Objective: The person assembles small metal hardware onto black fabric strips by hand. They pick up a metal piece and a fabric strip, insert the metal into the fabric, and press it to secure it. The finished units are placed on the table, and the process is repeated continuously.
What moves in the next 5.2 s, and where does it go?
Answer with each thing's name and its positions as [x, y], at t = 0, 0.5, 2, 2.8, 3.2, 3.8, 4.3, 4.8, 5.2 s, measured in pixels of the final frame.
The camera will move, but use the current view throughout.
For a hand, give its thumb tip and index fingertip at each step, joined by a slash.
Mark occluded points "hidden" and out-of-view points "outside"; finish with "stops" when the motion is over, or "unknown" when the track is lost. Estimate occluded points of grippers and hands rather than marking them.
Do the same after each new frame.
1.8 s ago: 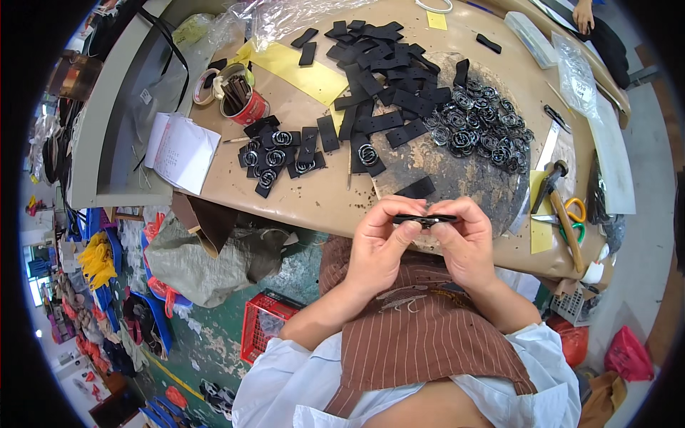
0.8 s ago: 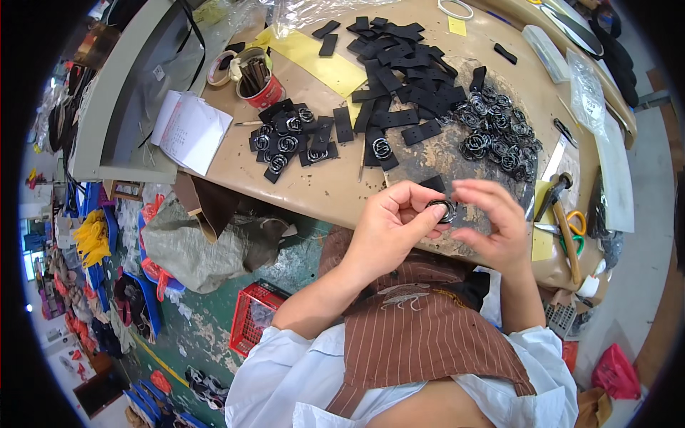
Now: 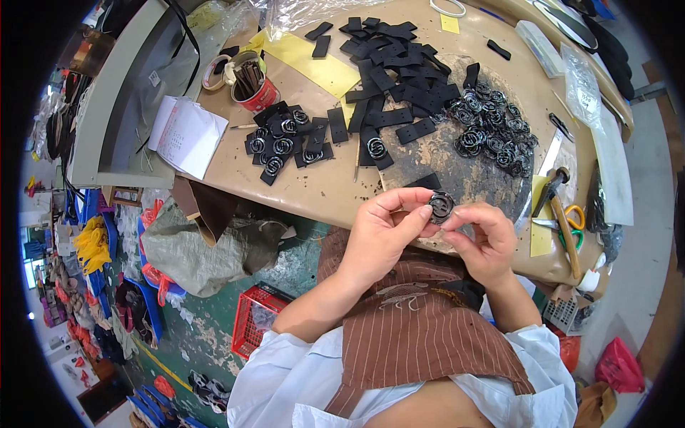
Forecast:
round metal ornament: [440, 207] [439, 232] [461, 234] [453, 228] [440, 206] [457, 215] [437, 230] [351, 163] [281, 129]
black fabric strip: [422, 185] [422, 185] [447, 201] [451, 219] [441, 204] [457, 213] [437, 228] [348, 163] [281, 130]
black fabric strip with metal ornament: [376, 149] [376, 149] [376, 149] [376, 149] [376, 149] [376, 149] [376, 149] [376, 149] [333, 132]
left hand: [425, 210]/[431, 196] [431, 226]/[438, 218] [443, 201]/[449, 193] [440, 230]/[448, 207] [440, 213]/[437, 199] [445, 223]/[445, 202] [427, 239]/[428, 222] [348, 170]/[343, 160] [297, 147]/[272, 132]
right hand: [445, 233]/[456, 215] [450, 239]/[453, 231] [464, 242]/[474, 227] [454, 237]/[462, 222] [450, 223]/[453, 202] [461, 224]/[470, 203] [442, 237]/[446, 221] [398, 180]/[397, 151] [347, 141]/[346, 120]

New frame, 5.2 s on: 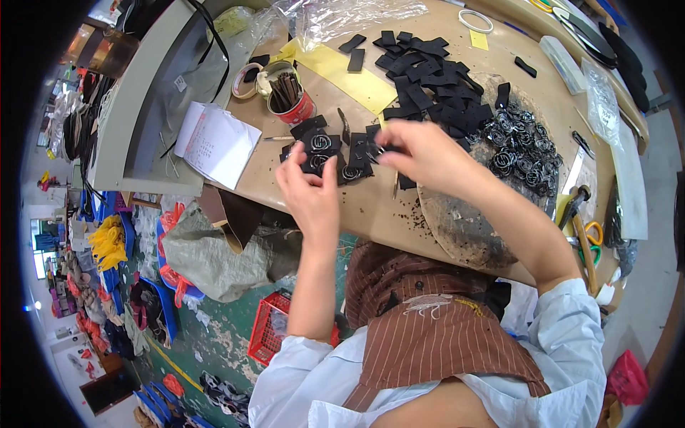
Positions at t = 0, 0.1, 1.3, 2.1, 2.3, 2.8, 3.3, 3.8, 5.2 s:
black fabric strip with metal ornament: [375, 150] [353, 130] stops
black fabric strip: hidden hidden hidden hidden hidden hidden [455, 187] [455, 187] [490, 217]
left hand: [336, 163]/[310, 146] [373, 176]/[368, 162] [458, 196]/[462, 176] [448, 176]/[444, 162] [453, 177]/[452, 163] [466, 205]/[467, 185] [485, 234]/[487, 228] [478, 238]/[479, 226] [483, 215]/[490, 206]
right hand: [388, 159]/[386, 138] [374, 133]/[372, 108] [495, 166]/[493, 166] [484, 156]/[483, 159] [480, 156]/[481, 159] [512, 169]/[513, 168] [501, 251]/[500, 225] [478, 256]/[491, 250] [501, 256]/[508, 244]

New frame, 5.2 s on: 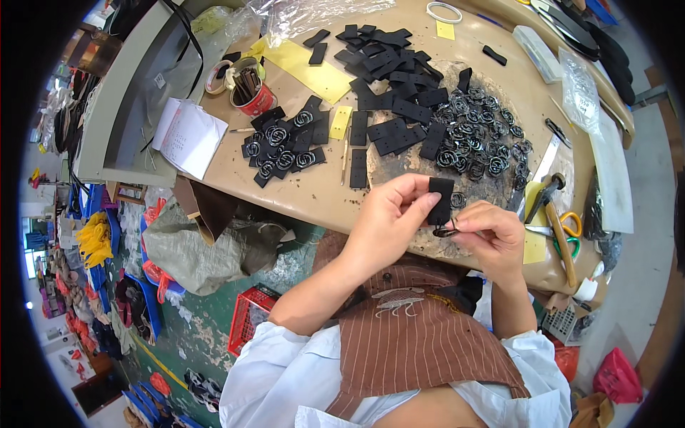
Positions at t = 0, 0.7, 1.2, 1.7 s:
black fabric strip: [440, 200] [448, 217] stops
left hand: [433, 198]/[442, 189] [438, 223]/[450, 203] [433, 223]/[444, 209] [432, 222]/[442, 211]

